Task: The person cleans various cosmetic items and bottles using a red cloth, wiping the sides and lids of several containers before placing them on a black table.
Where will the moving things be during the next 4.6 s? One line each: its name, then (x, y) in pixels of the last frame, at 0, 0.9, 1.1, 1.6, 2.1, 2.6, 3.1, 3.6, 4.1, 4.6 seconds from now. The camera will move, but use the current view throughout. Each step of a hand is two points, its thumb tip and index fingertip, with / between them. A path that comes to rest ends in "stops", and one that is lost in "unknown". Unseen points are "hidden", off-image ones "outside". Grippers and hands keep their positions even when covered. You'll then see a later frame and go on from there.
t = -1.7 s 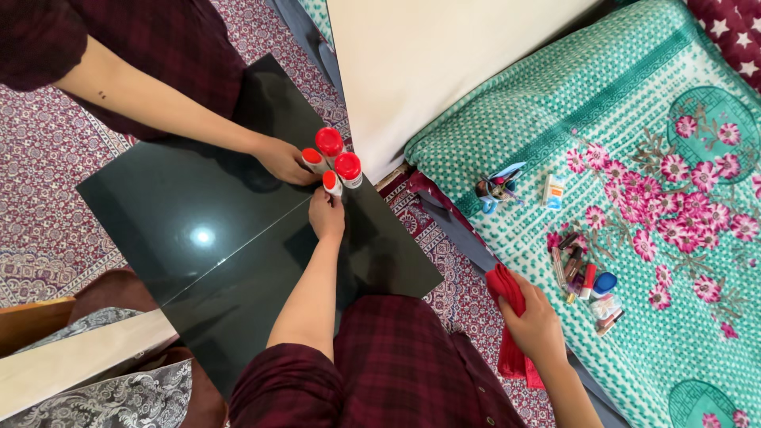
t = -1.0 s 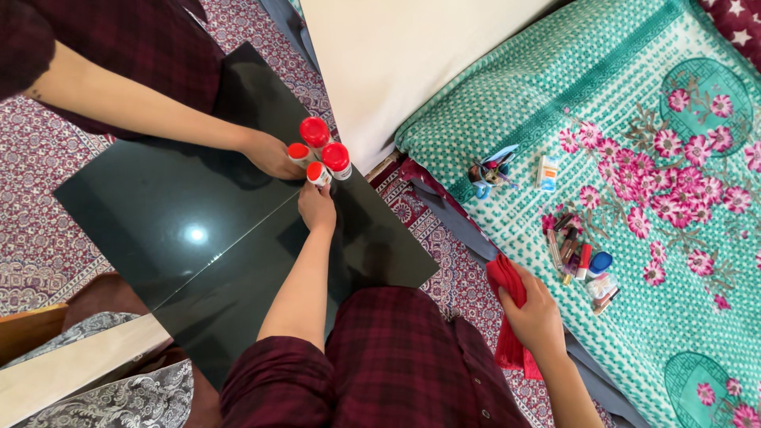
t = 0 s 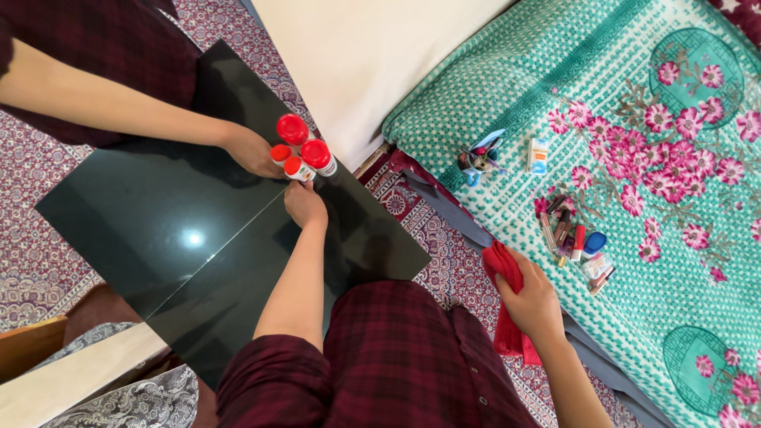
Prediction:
red cloth: (507, 300) (534, 309) (537, 312) (510, 286) (528, 291) (601, 322) (646, 248) (635, 219) (634, 341) (604, 235)
small white bottle with orange-red cap: (298, 169) (306, 144) stops
red bottle with white cap: (578, 243) (578, 243) (578, 243) (578, 243) (568, 225) (634, 253) (722, 256) (691, 233) (662, 211) (648, 269)
left hand: (309, 181)/(303, 181) (404, 197)/(402, 195) (432, 206)/(429, 206) (456, 214)/(454, 217) (458, 223)/(457, 225) (556, 207)/(550, 230) (616, 223)/(632, 207) (600, 199)/(638, 190) (581, 167)/(591, 149) (588, 177)/(629, 168)
right hand: (498, 277)/(510, 247) (525, 290)/(533, 272) (527, 292)/(540, 268) (501, 268)/(511, 246) (517, 268)/(522, 255) (598, 312)/(580, 269) (656, 225)/(728, 195) (608, 239)/(653, 196) (643, 320)/(634, 261) (605, 242)/(638, 192)

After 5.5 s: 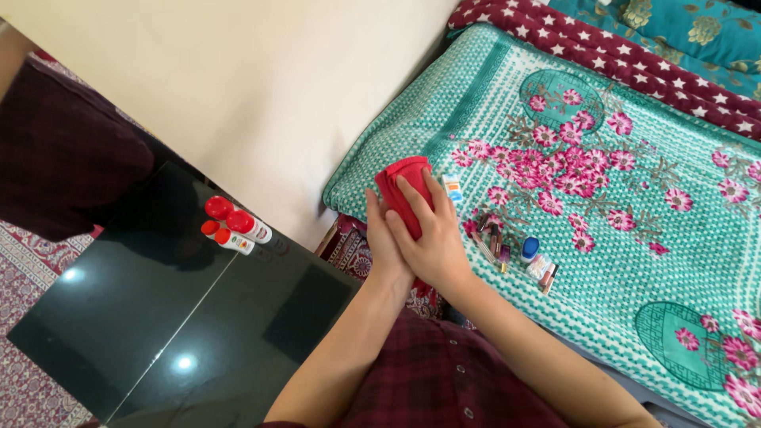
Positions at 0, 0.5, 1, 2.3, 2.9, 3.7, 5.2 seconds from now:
red cloth: (407, 200) (455, 286) (405, 290) (342, 260) (352, 280) (373, 264) (390, 297)
red bottle with white cap: (391, 210) (377, 200) (355, 204) (318, 223) (310, 241) (313, 265) (239, 266)
left hand: (370, 195)/(408, 178) (356, 186)/(369, 171) (333, 191)/(340, 174) (307, 219)/(330, 204) (289, 236)/(320, 219) (298, 259)/(308, 255) (252, 271)/(234, 269)
right hand: (391, 219)/(403, 179) (427, 258)/(416, 224) (382, 278)/(371, 246) (339, 276)/(327, 243) (347, 289)/(333, 258) (392, 287)/(360, 263) (392, 299)/(372, 278)

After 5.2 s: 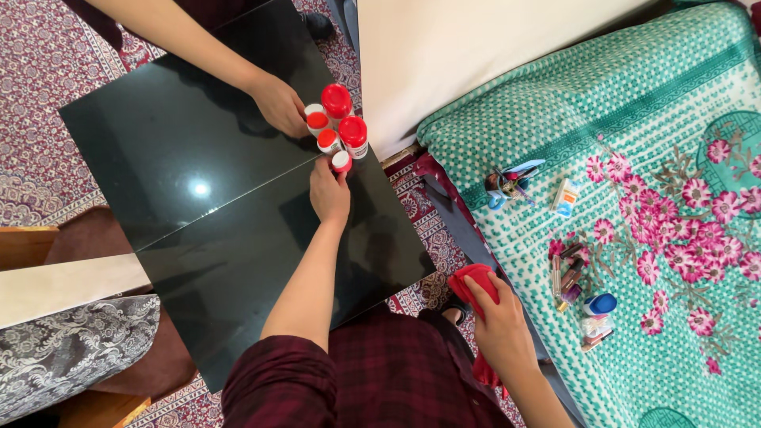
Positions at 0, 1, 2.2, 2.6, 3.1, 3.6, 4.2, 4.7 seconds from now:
red cloth: (478, 309) (508, 315) (500, 328) (473, 303) (473, 307) (568, 363) (619, 338) (599, 358)
red bottle with white cap: (341, 164) (365, 159) stops
rose-gold lip gloss tube: (555, 277) (555, 277) (555, 277) (488, 263) (480, 262) (544, 268) (560, 250) (578, 233)
left hand: (345, 171)/(331, 159) (423, 235)/(411, 226) (495, 271)/(490, 267) (462, 272)/(457, 269) (463, 271)/(459, 271) (561, 277)/(555, 286) (595, 300)/(614, 300) (589, 279)/(620, 283)
right hand: (477, 311)/(472, 277) (506, 323)/(506, 286) (498, 326)/(500, 288) (473, 298)/(481, 281) (465, 291)/(476, 271) (568, 356)/(545, 308) (655, 339)/(686, 302) (592, 348)/(652, 325)

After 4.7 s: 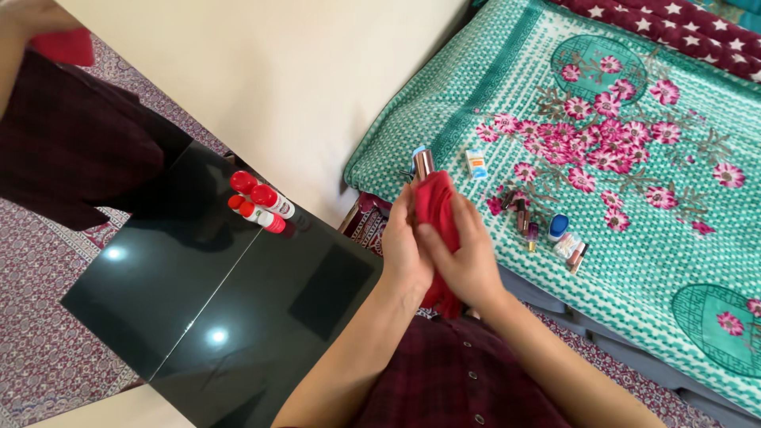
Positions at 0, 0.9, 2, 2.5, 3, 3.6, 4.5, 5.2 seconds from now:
red cloth: (438, 232) (466, 280) (437, 229) (424, 236) (412, 237) (431, 249) (435, 249) (442, 253)
rose-gold lip gloss tube: (424, 172) (447, 223) hidden (401, 211) (399, 211) (398, 211) (406, 216) (409, 205)
left hand: (404, 191)/(428, 180) (431, 175)/(449, 164) (422, 167)/(424, 160) (408, 155)/(394, 158) (381, 151)/(393, 148) (361, 146)/(374, 153) (391, 160)/(392, 152) (398, 155)/(401, 156)
right hand: (427, 228)/(448, 189) (480, 217)/(455, 215) (422, 222)/(449, 184) (416, 197)/(430, 187) (402, 211)/(404, 175) (428, 192)/(405, 197) (423, 182)/(399, 187) (421, 180)/(401, 192)

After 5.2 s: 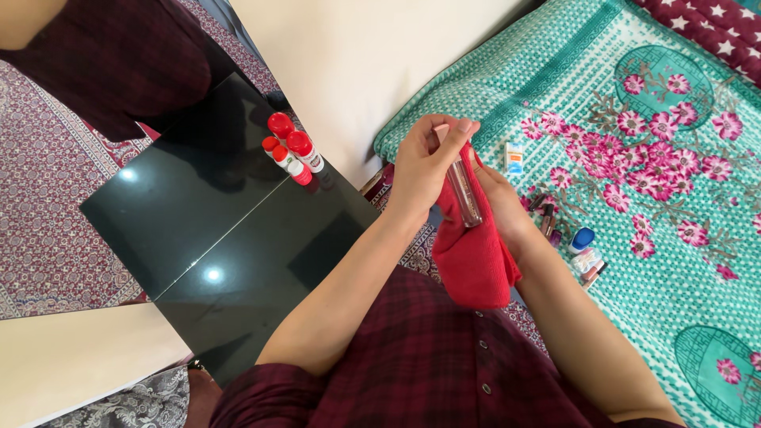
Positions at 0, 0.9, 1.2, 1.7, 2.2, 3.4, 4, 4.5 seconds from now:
red cloth: (472, 238) (453, 172) (459, 188) (442, 213) (423, 216) (372, 255) (401, 280) (405, 275)
rose-gold lip gloss tube: (459, 178) hidden hidden hidden hidden (293, 190) (240, 199) (240, 196)
left hand: (464, 123)/(463, 126) (427, 118)/(465, 97) (434, 143)/(461, 116) (432, 165)/(446, 156) (396, 171)/(401, 151) (311, 207)/(308, 193) (265, 207)/(252, 203) (259, 206)/(253, 203)
right hand: (472, 158)/(447, 165) (456, 140)/(477, 105) (469, 131)/(466, 130) (465, 154)/(446, 154) (420, 152)/(413, 172) (331, 232)/(333, 238) (372, 260)/(366, 246) (379, 254)/(376, 249)

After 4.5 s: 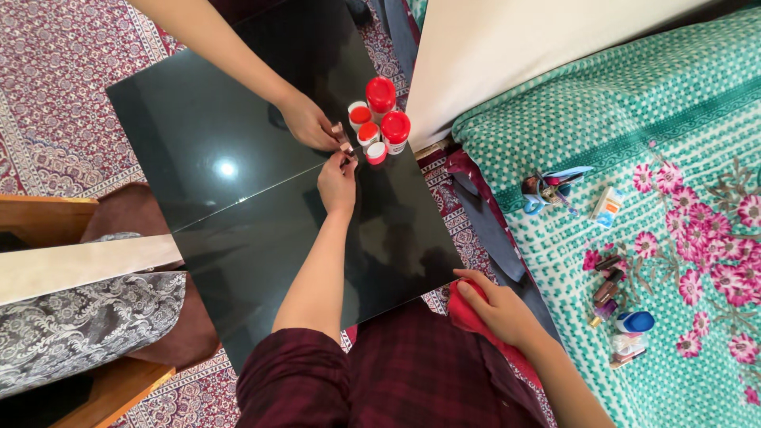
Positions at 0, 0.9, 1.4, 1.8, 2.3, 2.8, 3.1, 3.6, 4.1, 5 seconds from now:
red cloth: (480, 321) (511, 328) (559, 389) (544, 390) (538, 376) (576, 397) (579, 396) (598, 343) (560, 326) (602, 317)
rose-gold lip gloss tube: (347, 152) (376, 140) stops
beige makeup tube with black cap: (628, 359) (628, 359) (628, 359) (628, 359) (628, 359) (597, 336) (595, 305) (567, 291) (576, 224) (557, 278)
left hand: (353, 159)/(347, 152) (434, 274)/(417, 274) (433, 327)/(416, 325) (506, 279)/(488, 286) (506, 292)/(496, 291) (533, 298)/(523, 298) (590, 291)/(602, 303) (578, 296)/(587, 286) (580, 234)/(594, 228) (600, 251)/(608, 255)
right hand: (465, 286)/(458, 271) (505, 283)/(501, 279) (580, 340)/(568, 348) (551, 349)/(565, 360) (545, 336)/(552, 346) (603, 355)/(579, 356) (608, 353)/(576, 337) (690, 357)/(671, 337) (582, 314)/(602, 297) (630, 292)/(675, 276)

